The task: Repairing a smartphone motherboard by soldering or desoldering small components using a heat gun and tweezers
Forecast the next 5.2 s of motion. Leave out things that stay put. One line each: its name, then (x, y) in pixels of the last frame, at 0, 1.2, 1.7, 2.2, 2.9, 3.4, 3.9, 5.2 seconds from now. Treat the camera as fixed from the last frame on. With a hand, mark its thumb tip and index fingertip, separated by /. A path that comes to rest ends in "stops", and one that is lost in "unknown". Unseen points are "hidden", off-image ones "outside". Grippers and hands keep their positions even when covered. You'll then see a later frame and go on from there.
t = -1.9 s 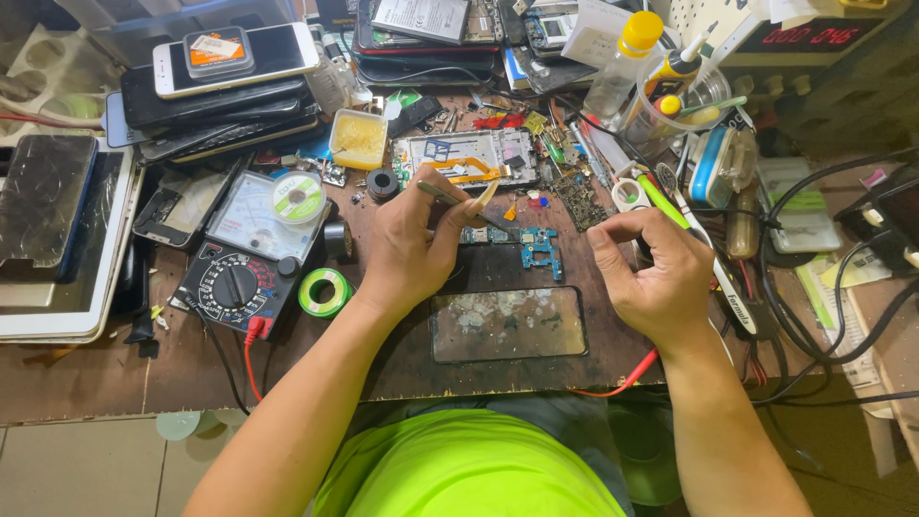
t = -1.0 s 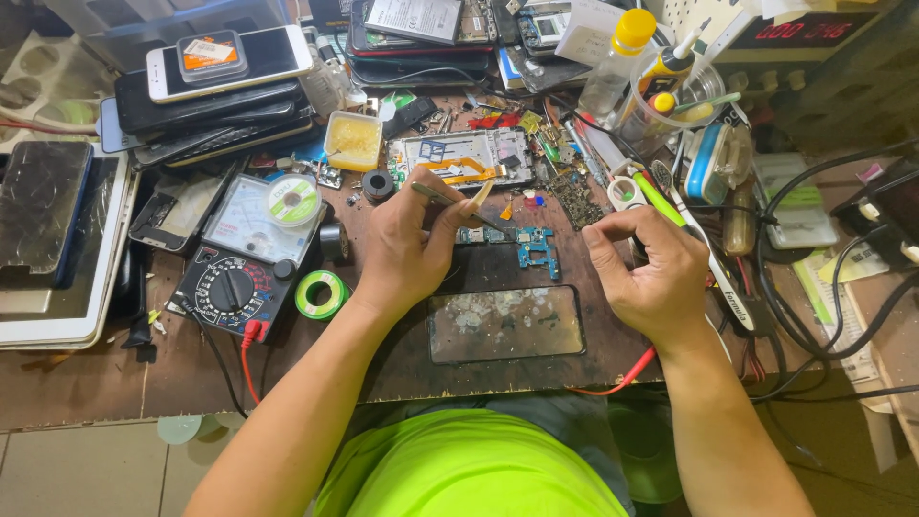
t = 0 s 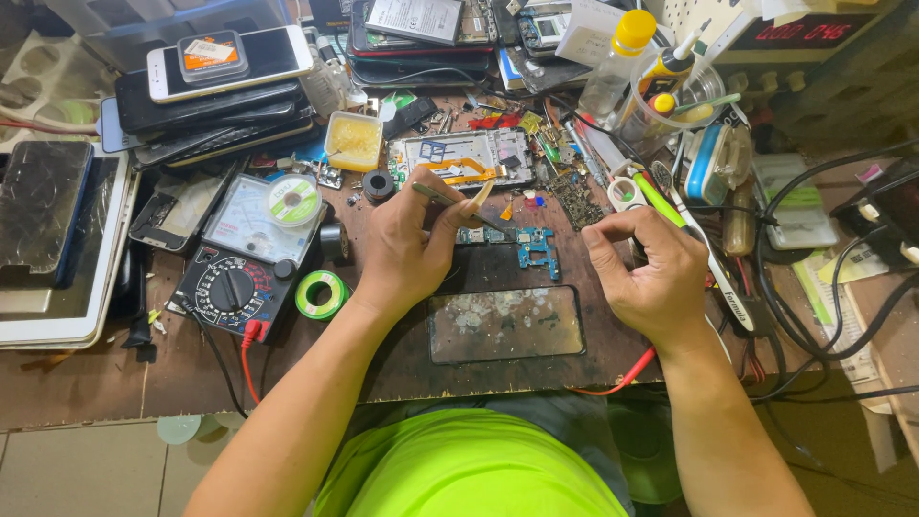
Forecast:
metal tweezers: (458, 205) (457, 205) (453, 204) (393, 207) (422, 238) (472, 246) (479, 244) (454, 248)
left hand: (470, 203)/(459, 201) (468, 203)/(457, 200) (462, 199)/(450, 198) (421, 189)/(409, 191) (426, 240)/(418, 227) (481, 262)/(466, 240) (491, 261)/(466, 245) (468, 261)/(445, 251)
right hand: (588, 227)/(598, 235) (588, 229)/(599, 236) (589, 228)/(601, 234) (617, 221)/(624, 230) (605, 228)/(616, 222) (550, 259)/(568, 213) (549, 247)/(560, 218) (538, 258)/(542, 238)

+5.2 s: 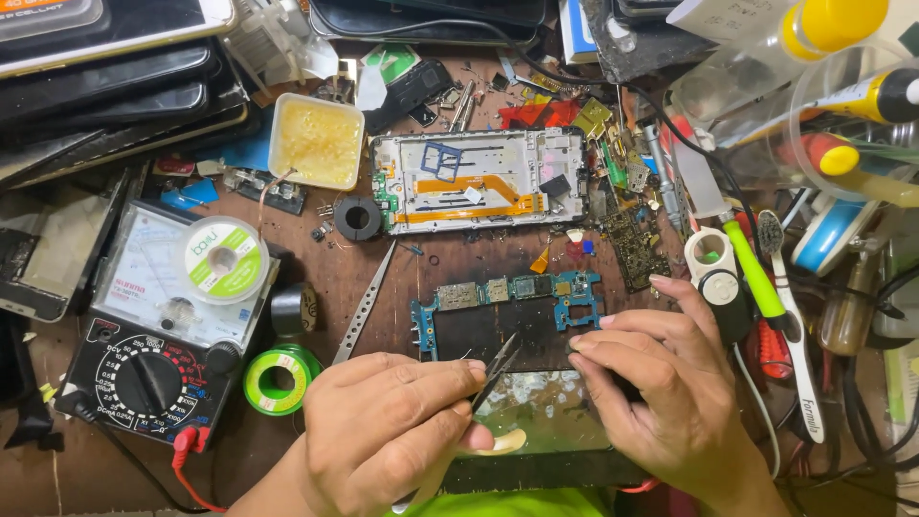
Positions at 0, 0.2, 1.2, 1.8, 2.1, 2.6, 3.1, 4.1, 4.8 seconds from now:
metal tweezers: (471, 406) (470, 405) (483, 401) (479, 400) (469, 385) (458, 316) (458, 326) (442, 404) (344, 255)
left hand: (490, 430)/(458, 417) (491, 432)/(459, 417) (498, 426)/(466, 410) (500, 433)/(467, 411) (501, 425)/(464, 403) (482, 365)/(448, 365) (477, 378)/(443, 364) (452, 425)/(426, 410) (449, 367)/(406, 312)
right hand: (578, 351)/(592, 346) (575, 354)/(599, 338) (605, 345)/(631, 335) (578, 345)/(595, 343) (579, 344)/(590, 343) (580, 340)/(594, 332) (584, 349)/(597, 335) (593, 371)/(595, 373) (613, 382)/(622, 404)

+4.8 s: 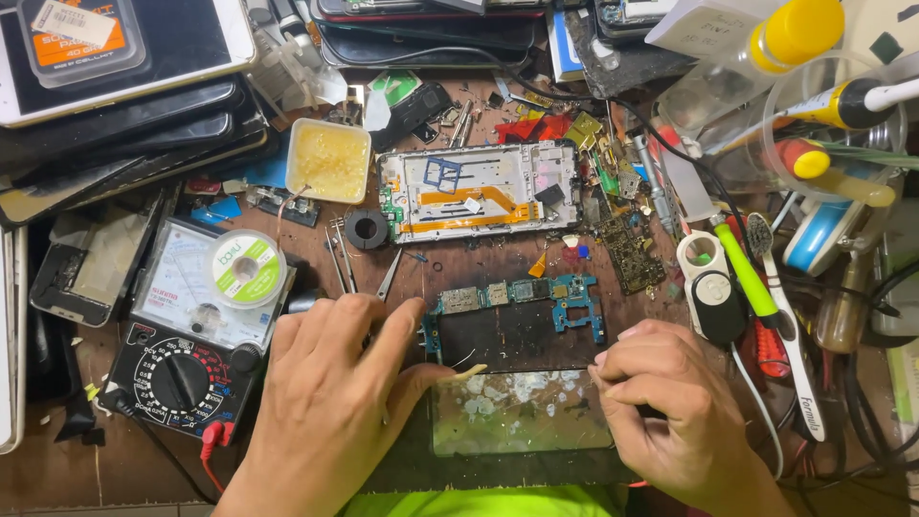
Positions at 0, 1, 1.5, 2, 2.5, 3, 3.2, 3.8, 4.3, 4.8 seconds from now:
small black square chip: hidden hidden hidden hidden hidden (592, 313) (584, 311) (590, 288) (599, 298) (603, 298)
blue phone motherboard: (511, 294) (520, 312) stops
left hand: (451, 362)/(411, 310) (448, 354)/(426, 321) (447, 355)/(423, 321) (446, 355)/(424, 321) (445, 356)/(422, 314) stops
right hand: (608, 376)/(616, 396) (605, 377)/(632, 395) (604, 374)/(649, 375) (638, 358)/(658, 334) (643, 334)/(616, 339) (615, 318)/(586, 300) (625, 307)/(575, 290) (651, 322)/(591, 261) (632, 342)/(598, 270) (624, 341)/(601, 273)

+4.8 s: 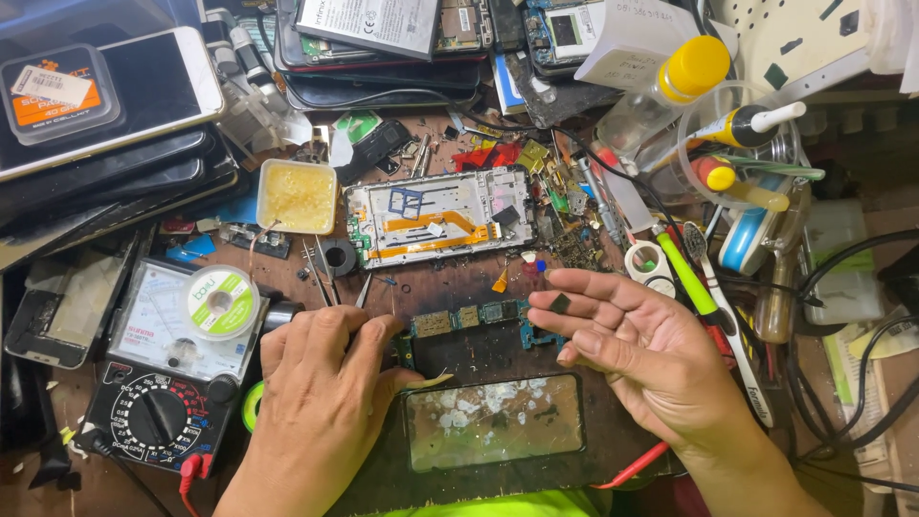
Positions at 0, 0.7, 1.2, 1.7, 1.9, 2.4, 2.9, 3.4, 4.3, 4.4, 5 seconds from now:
metal tweezers: (320, 277) (391, 249) (411, 290) (406, 281) (396, 277) (409, 278) (393, 279) (406, 292) (367, 337) (363, 334) (349, 310)
small black square chip: (560, 303) (511, 295) (490, 289) (474, 289) (485, 277) (477, 289) (454, 287) (461, 294) hidden hidden (463, 280)
blue phone motherboard: (480, 314) (446, 311) stops
left hand: (414, 368)/(389, 328) (456, 314)/(463, 297) (465, 287)/(462, 285) (449, 271)/(453, 281) (438, 261)/(440, 269) (457, 272)/(454, 275) (426, 258)/(426, 285) (441, 270)/(444, 292) (435, 274)/(467, 315) (426, 271)/(482, 294) (424, 258)/(479, 283)
right hand: (578, 340)/(555, 279) (516, 303)/(513, 282) (491, 302)/(499, 283) (485, 301)/(493, 289) (495, 289)/(501, 273) (484, 302)/(500, 263) (471, 317)/(490, 267) (458, 311)/(478, 285) (463, 302)/(475, 277) (461, 305)/(473, 277) (465, 310)/(493, 256)

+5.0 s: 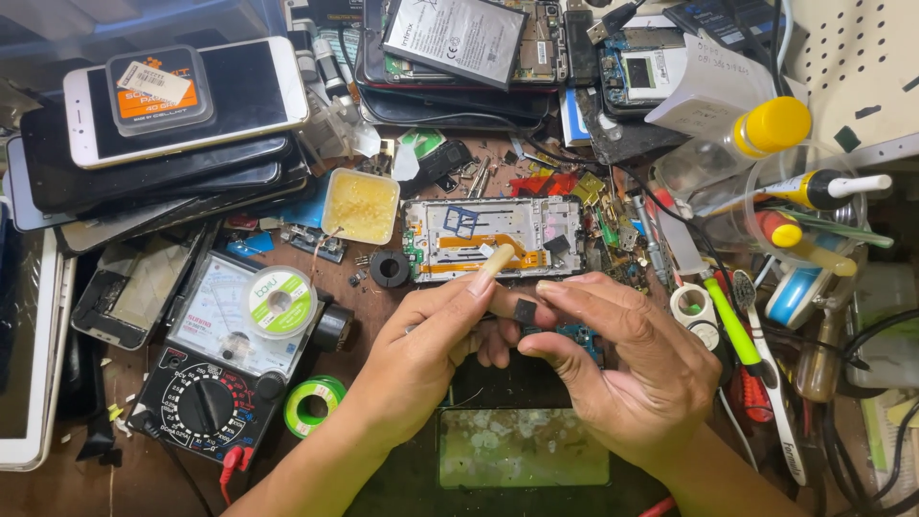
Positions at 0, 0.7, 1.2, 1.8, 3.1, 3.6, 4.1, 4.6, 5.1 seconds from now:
metal tweezers: (412, 329) hidden hidden hidden (452, 344) (441, 340) (431, 334) stops
small black square chip: (524, 310) (507, 293) (510, 285) (511, 286) hidden hidden (535, 309) (528, 314) (528, 311)
left hand: (489, 285)/(538, 314) (471, 265)/(526, 295) (468, 268)/(519, 281) (471, 274)/(515, 284) (525, 316)/(533, 334) (505, 297)/(522, 329) (494, 287)/(526, 317) (496, 290)/(518, 321) (499, 292)/(519, 321)
right hand: (527, 342)/(562, 293) (538, 331)/(560, 294) (538, 330)/(560, 292) (539, 331)/(563, 290) (552, 316)/(555, 311) (555, 311)/(575, 281) (543, 325)/(556, 302) (535, 332)/(547, 310) (534, 327)/(547, 307)

